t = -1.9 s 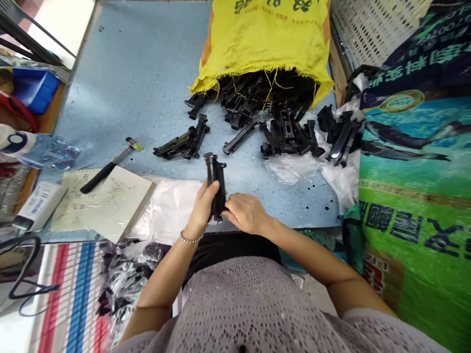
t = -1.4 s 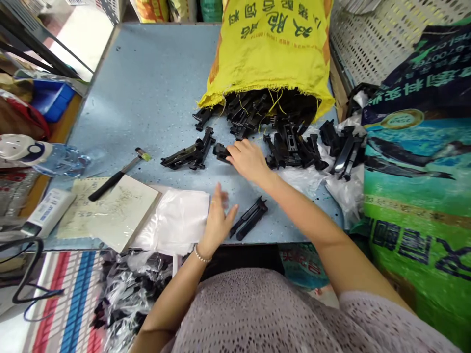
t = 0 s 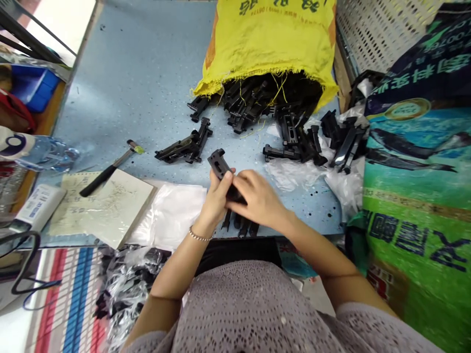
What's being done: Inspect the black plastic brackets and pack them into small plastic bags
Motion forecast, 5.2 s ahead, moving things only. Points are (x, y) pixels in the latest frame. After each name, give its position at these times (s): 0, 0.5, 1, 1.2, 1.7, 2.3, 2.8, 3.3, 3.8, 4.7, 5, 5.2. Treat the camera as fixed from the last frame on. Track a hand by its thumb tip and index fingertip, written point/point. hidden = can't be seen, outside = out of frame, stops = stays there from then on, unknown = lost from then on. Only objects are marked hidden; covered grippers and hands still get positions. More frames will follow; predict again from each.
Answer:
black plastic bracket: (224, 176) (215, 190) (227, 201) (242, 192) stops
black plastic bracket: (175, 149) (175, 149) (171, 152) (174, 145) (197, 194) (201, 198) (229, 205) (214, 214) (214, 214) hidden hidden hidden
black plastic bracket: (199, 140) (199, 140) (199, 140) (199, 140) (199, 140) (199, 140) (193, 143) (185, 198) (197, 199) (207, 240) (204, 215) (187, 210)
left hand: (226, 174)/(225, 162) (214, 179)/(224, 181) (230, 203)/(217, 184) (204, 189)/(199, 176) (199, 181)/(196, 167) (208, 185)/(208, 176) (231, 197)/(220, 179) (195, 188)/(203, 178) (193, 184)/(202, 186) (199, 217)/(206, 224) (186, 214)/(186, 218) (183, 215)/(180, 218)
right hand: (233, 192)/(231, 176) (219, 190)/(226, 194) (189, 152)/(181, 143) (184, 144)/(183, 142) (207, 168)/(214, 172) (240, 207)/(243, 208) (204, 145)/(193, 141) (204, 183)/(212, 193) (214, 221)/(223, 225) (232, 222)/(222, 214) (226, 208)/(220, 207) (210, 206)/(204, 210)

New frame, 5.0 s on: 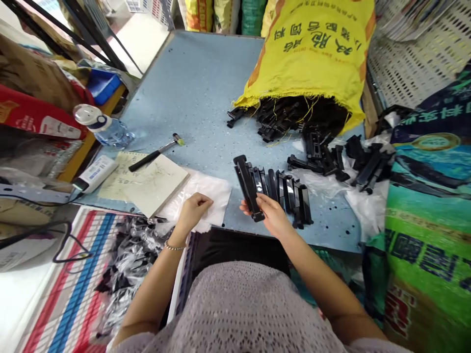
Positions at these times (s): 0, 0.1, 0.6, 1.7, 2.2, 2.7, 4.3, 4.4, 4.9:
black plastic bracket: (272, 186) (272, 186) (272, 186) (272, 186) (272, 186) (272, 186) (264, 191) (256, 183) (240, 187)
black plastic bracket: (248, 187) (238, 179) (224, 215) (157, 260) hidden hidden hidden hidden hidden
black plastic bracket: (258, 180) (258, 180) (258, 180) (258, 180) (247, 187) (251, 185) hidden hidden hidden
small clear plastic bag: (210, 199) (210, 199) (204, 200) (170, 265) hidden hidden hidden hidden hidden
left hand: (213, 201)/(211, 204) (211, 200)/(207, 202) (195, 202)/(204, 187) (151, 262)/(156, 253) unknown
right hand: (254, 197)/(247, 198) (242, 191)/(233, 196) (237, 219)/(230, 231) (237, 209)/(229, 209) (254, 194)/(257, 187) (249, 197)/(242, 193) (264, 183)/(259, 181) (265, 188)/(262, 179) (245, 200)/(232, 201)

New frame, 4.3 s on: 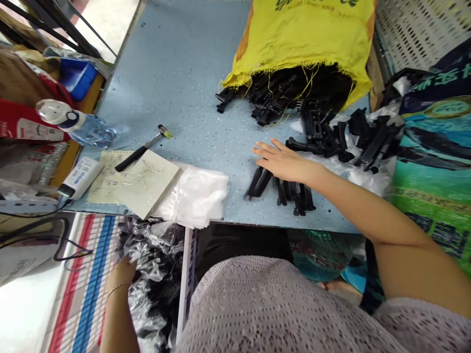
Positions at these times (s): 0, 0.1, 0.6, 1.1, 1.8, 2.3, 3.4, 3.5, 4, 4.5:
black plastic bracket: (308, 198) (308, 198) (308, 198) (308, 198) (308, 198) (308, 198) (308, 198) (308, 198) (308, 198) (290, 192)
black plastic bracket: (290, 191) (290, 191) (290, 191) (290, 191) (290, 191) (261, 186) (218, 202) (217, 200) (158, 248) hidden
black plastic bracket: (261, 181) (252, 174) (231, 181) (230, 204) (155, 259) hidden hidden hidden hidden hidden
small clear plastic bag: (199, 194) (199, 194) (201, 190) (204, 192) (163, 248) hidden hidden hidden hidden hidden
small clear plastic bag: hidden hidden hidden hidden (200, 194) (200, 194) (202, 192) (202, 191) (158, 246) hidden
left hand: (143, 256)/(137, 263) (156, 241)/(153, 245) (212, 196)/(211, 196) (200, 205)/(204, 186) (150, 268)/(159, 251) (167, 245)/(169, 245) (192, 202)/(194, 180) (196, 206)/(200, 184) (156, 271)/(163, 267) (174, 244)/(176, 247)
right hand: (261, 172)/(256, 170) (262, 177)/(258, 167) (240, 193)/(227, 194) (237, 218)/(236, 200) (260, 209)/(250, 199) (273, 192)/(271, 189) (225, 208)/(220, 220) (221, 207)/(218, 218) (257, 209)/(251, 205) (296, 199)/(293, 195)

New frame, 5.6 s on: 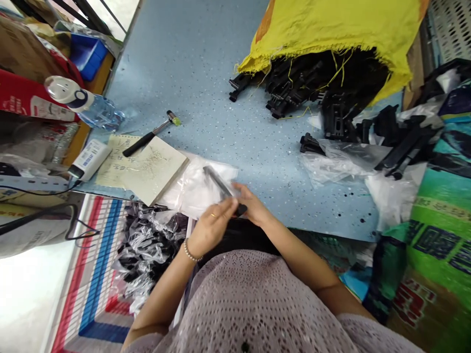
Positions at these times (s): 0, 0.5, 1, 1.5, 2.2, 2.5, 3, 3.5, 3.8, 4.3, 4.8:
black plastic bracket: (223, 189) (177, 260) hidden hidden hidden hidden hidden hidden hidden hidden hidden
black plastic bracket: hidden hidden hidden hidden (279, 95) (280, 129) (275, 179) (273, 190) (284, 196) stops
black plastic bracket: hidden hidden hidden hidden (277, 111) (270, 119) (270, 119) (273, 120) (255, 129) (246, 173) (235, 172)
small clear plastic bag: (219, 187) (184, 257) hidden hidden hidden hidden hidden hidden hidden hidden hidden
left hand: (220, 213)/(232, 197) (177, 259)/(181, 253) unknown
right hand: (229, 197)/(227, 188) (233, 207)/(228, 202) (235, 202)/(234, 199) (242, 195)/(236, 192) (286, 127)/(278, 124) (275, 136)/(277, 115) (267, 158)/(267, 167) (262, 144)/(262, 144) (264, 138)/(258, 134) (257, 147)/(259, 158) (244, 182)/(249, 197)

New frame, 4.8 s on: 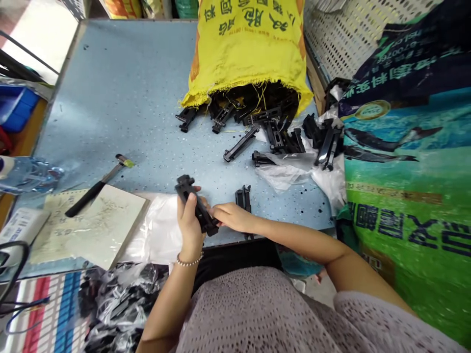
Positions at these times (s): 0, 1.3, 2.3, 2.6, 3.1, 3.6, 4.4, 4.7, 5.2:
black plastic bracket: (197, 205) (252, 204) stops
black plastic bracket: (241, 143) (210, 197) (221, 195) (199, 175) (209, 181) (208, 193) (238, 187) stops
black plastic bracket: (222, 119) (222, 119) (222, 119) (222, 119) (222, 119) (222, 119) (214, 138) (198, 191) (196, 200)
left hand: (193, 192)/(198, 189) (221, 206)/(204, 174) (168, 196)/(225, 200) (174, 172)/(216, 164) (183, 171)/(220, 175) (212, 193)/(210, 177) (200, 180)/(196, 171) (208, 179)/(211, 181) (194, 185)/(205, 187)
right hand: (208, 212)/(216, 225) (216, 166)/(219, 178) (227, 171)/(235, 184) (210, 202)/(221, 215) (215, 190)/(222, 203) (222, 164)/(229, 183) (220, 151)/(213, 143) (212, 176)/(213, 171) (206, 216)/(219, 219)

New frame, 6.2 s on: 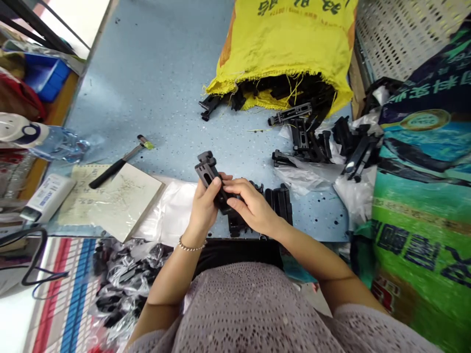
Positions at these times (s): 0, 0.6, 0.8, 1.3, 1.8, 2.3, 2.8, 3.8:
black plastic bracket: (235, 222) (235, 222) (235, 222) (235, 222) (235, 222) (235, 222) (235, 222) (225, 191)
black plastic bracket: (214, 182) (219, 199) (219, 217) (216, 285) (216, 207) (193, 196) (195, 240) hidden
small clear plastic bag: (174, 208) (174, 208) (174, 208) (174, 208) (186, 211) (180, 214) (184, 216) hidden
left hand: (220, 179)/(222, 174) (219, 186)/(219, 189) (224, 204)/(224, 203) (221, 227)/(233, 246) (197, 214)/(197, 217) (179, 217)/(186, 212) (185, 231)/(192, 210) (112, 309)/(103, 324)
right hand: (232, 200)/(228, 195) (224, 219)/(233, 225) (255, 217)/(254, 207) (242, 237)/(226, 231) (229, 209)/(225, 208) (206, 201)/(203, 200) (211, 233)/(213, 241) (239, 182)/(230, 174)

